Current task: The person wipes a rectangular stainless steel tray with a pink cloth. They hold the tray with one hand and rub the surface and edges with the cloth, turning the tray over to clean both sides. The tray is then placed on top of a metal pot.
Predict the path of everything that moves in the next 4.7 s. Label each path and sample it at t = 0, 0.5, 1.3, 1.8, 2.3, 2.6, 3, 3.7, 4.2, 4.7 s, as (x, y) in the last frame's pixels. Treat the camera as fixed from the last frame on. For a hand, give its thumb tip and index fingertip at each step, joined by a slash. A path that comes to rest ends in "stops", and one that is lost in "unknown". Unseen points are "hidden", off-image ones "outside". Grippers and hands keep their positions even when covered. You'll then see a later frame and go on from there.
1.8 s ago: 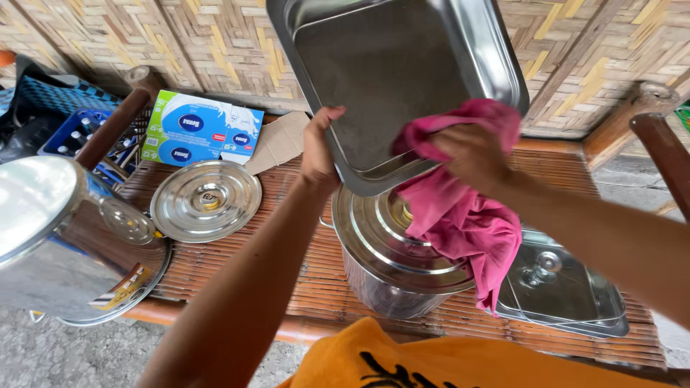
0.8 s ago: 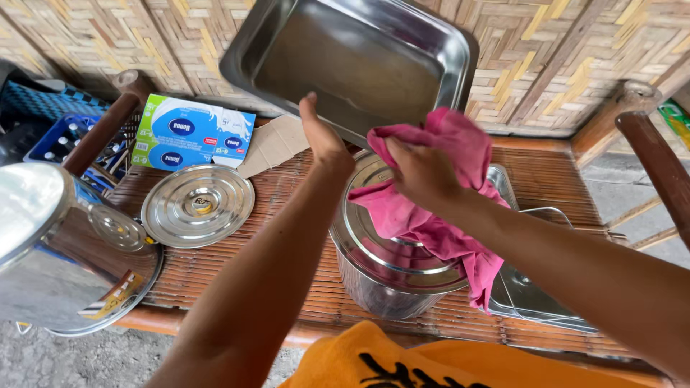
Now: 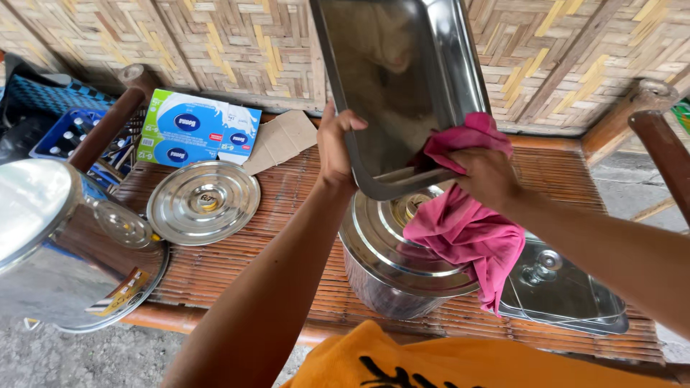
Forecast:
rectangular stainless steel tray: (397, 84) (393, 82) (383, 54) (374, 62) (378, 70) (391, 62) (399, 70) (370, 95) (375, 83) (387, 97)
pink cloth: (469, 213) (475, 208) (459, 217) (454, 214) (454, 209) (448, 209) (455, 212) (449, 223) (455, 214) (463, 219)
left hand: (351, 122)/(350, 107) (316, 105)/(345, 106) (356, 141)/(402, 141) (390, 99)/(412, 118) (362, 114)/(378, 123) (356, 110)/(365, 111) (354, 114)/(368, 114) (360, 121)/(348, 121) (339, 108)/(351, 108) (315, 114)/(330, 111)
right hand: (453, 175)/(439, 155) (461, 177)/(452, 156) (403, 128)/(420, 123) (409, 143)/(416, 139) (400, 166)/(399, 154) (416, 159)/(399, 143) (406, 181)/(390, 168) (394, 177)/(411, 172) (397, 200)/(398, 189) (417, 163)/(429, 158)

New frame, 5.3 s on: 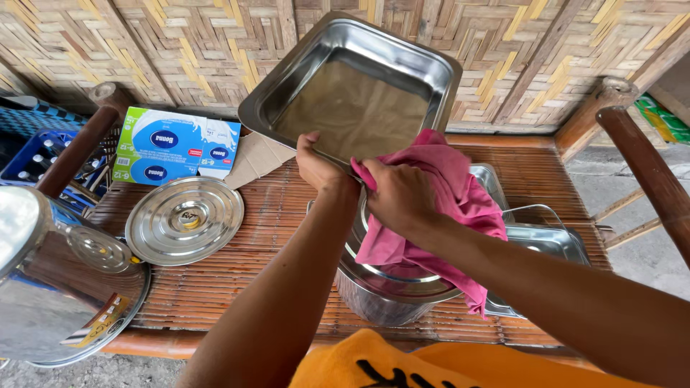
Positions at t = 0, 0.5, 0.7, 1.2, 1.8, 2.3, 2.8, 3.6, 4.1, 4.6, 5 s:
rectangular stainless steel tray: (354, 97) (372, 114) (367, 109) (387, 120) (429, 132) (439, 128) (455, 111) (415, 91) (396, 86) (381, 86) (389, 74)
pink cloth: (437, 213) (435, 230) (435, 230) (426, 215) (468, 171) (466, 170) (459, 160) (456, 161) (446, 159) (445, 159) (440, 199)
left hand: (313, 132)/(318, 130) (331, 130)/(336, 129) (318, 133)/(336, 126) (328, 133)/(351, 136) (347, 151)/(374, 150) (350, 137)/(371, 138) (349, 128)/(373, 125) (337, 97)/(368, 96) (320, 93)/(335, 95) (321, 93)/(326, 88) (345, 87)/(343, 85)
right hand: (370, 190)/(375, 180) (365, 191)/(381, 188) (402, 185)/(412, 191) (367, 175)/(358, 152) (414, 88)/(420, 72) (389, 91)/(393, 59) (347, 101)/(336, 63) (386, 59)/(392, 26) (393, 53)/(416, 29) (400, 44)/(426, 22) (395, 131)/(396, 132)

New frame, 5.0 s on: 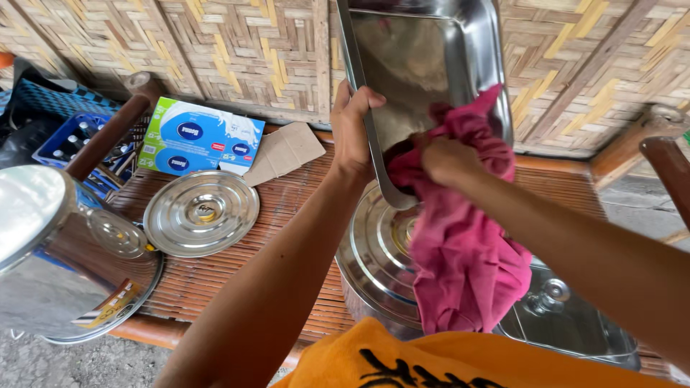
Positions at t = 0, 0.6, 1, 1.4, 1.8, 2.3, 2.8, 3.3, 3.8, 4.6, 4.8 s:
rectangular stainless steel tray: (423, 86) (414, 66) (407, 77) (414, 83) (368, 79) (370, 74) (412, 96) (418, 97) (381, 73) (402, 100) (406, 107)
pink cloth: (464, 221) (450, 234) (446, 241) (475, 249) (463, 261) (456, 255) (467, 255) (473, 258) (453, 254) (462, 258) (472, 254)
left hand: (373, 97)/(370, 94) (369, 103)/(366, 96) (362, 108)/(364, 106) (324, 111)/(359, 105) (383, 127)/(386, 130) (362, 112)/(368, 121) (371, 142)/(373, 124) (349, 128)/(371, 128) (391, 137)/(391, 142) (369, 154)/(380, 152) (341, 151)/(364, 148)
right hand: (421, 144)/(422, 145) (386, 196)/(398, 167) (413, 199)/(409, 183) (456, 165)/(449, 153) (434, 179)/(430, 160) (409, 192)/(419, 180) (448, 193)/(436, 170) (468, 192)/(456, 174) (410, 185)/(410, 171) (421, 205)/(408, 194) (476, 174)/(466, 161)

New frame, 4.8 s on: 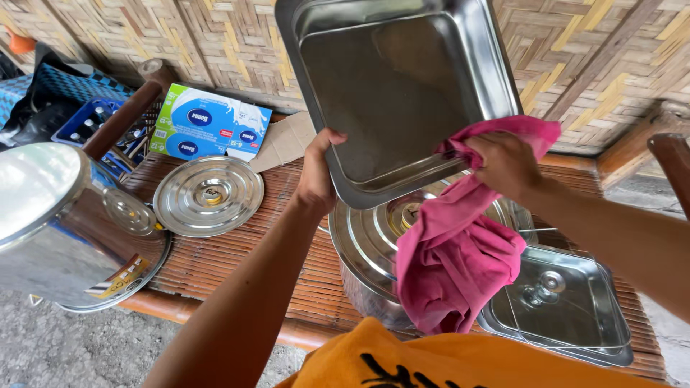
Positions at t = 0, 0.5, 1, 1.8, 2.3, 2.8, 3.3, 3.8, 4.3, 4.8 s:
rectangular stainless steel tray: (397, 92) (360, 65) (381, 45) (396, 101) (394, 97) (389, 102) (397, 75) (419, 69) (436, 76) (450, 81)
pink cloth: (458, 237) (452, 249) (451, 239) (466, 245) (468, 241) (449, 216) (441, 222) (442, 207) (442, 199) (448, 207)
left hand: (333, 132)/(357, 131) (374, 134)/(429, 133) (352, 142)/(378, 160) (293, 147)/(323, 152) (308, 134)/(328, 145) (336, 139)/(367, 141) (361, 119)/(378, 134) (390, 92)/(391, 119) (411, 69)/(407, 89) (416, 82)/(408, 108)
right hand: (465, 160)/(456, 147) (409, 149)/(415, 139) (413, 117)/(420, 106) (485, 94)/(477, 119) (491, 98)/(489, 114) (384, 145)/(390, 128) (393, 101)/(398, 65) (421, 77)/(437, 33) (438, 79)/(439, 34) (430, 93)/(459, 51)

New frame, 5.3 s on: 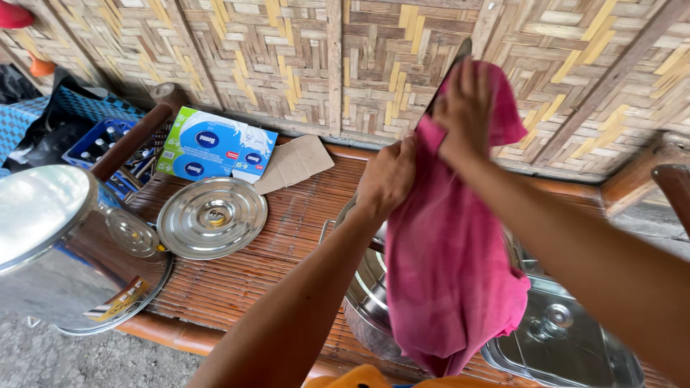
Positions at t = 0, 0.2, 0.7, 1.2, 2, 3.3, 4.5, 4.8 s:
rectangular stainless steel tray: (437, 124) (419, 137) (411, 146) (404, 124) (391, 137) (437, 128) (381, 108) (379, 127)
pink cloth: (453, 232) (456, 227) (454, 236) (429, 240) (435, 236) (469, 225) (419, 273) (435, 286)
left hand: (408, 130)/(406, 146) (401, 134)/(400, 151) (378, 142)/(383, 163) (366, 141)/(372, 166) (361, 148)/(363, 178) (409, 118)/(414, 152) (342, 113)/(367, 131) (406, 145)/(406, 151)
right hand: (446, 105)/(454, 64) (458, 81)/(476, 52) (436, 86)/(473, 70) (428, 104)/(449, 96) (432, 99)/(444, 85) (501, 44)/(477, 49) (408, 104)/(380, 114) (402, 121)/(400, 132)

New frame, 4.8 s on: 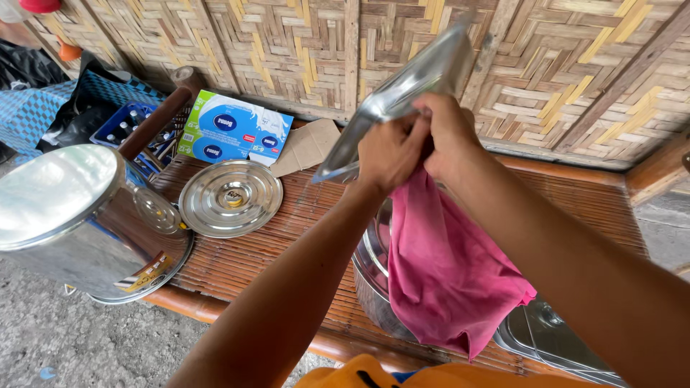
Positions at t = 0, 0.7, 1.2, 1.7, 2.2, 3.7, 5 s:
rectangular stainless steel tray: (397, 99) (364, 82) (336, 90) (414, 63) (375, 77) (386, 82) (405, 82)
pink cloth: (447, 257) (448, 253) (468, 229) (453, 251) (458, 243) (450, 241) (443, 252)
left hand: (424, 116)/(423, 125) (394, 137)/(391, 142) (370, 154)/(352, 145) (390, 117)/(384, 115) (378, 133)/(368, 131) (394, 124)/(384, 126) (358, 115)/(361, 120)
right hand: (420, 94)/(417, 105) (450, 142)/(439, 141) (505, 126)/(485, 118) (395, 180)/(400, 159) (415, 139)/(416, 140) (407, 156)/(415, 154) (416, 171)/(426, 168)

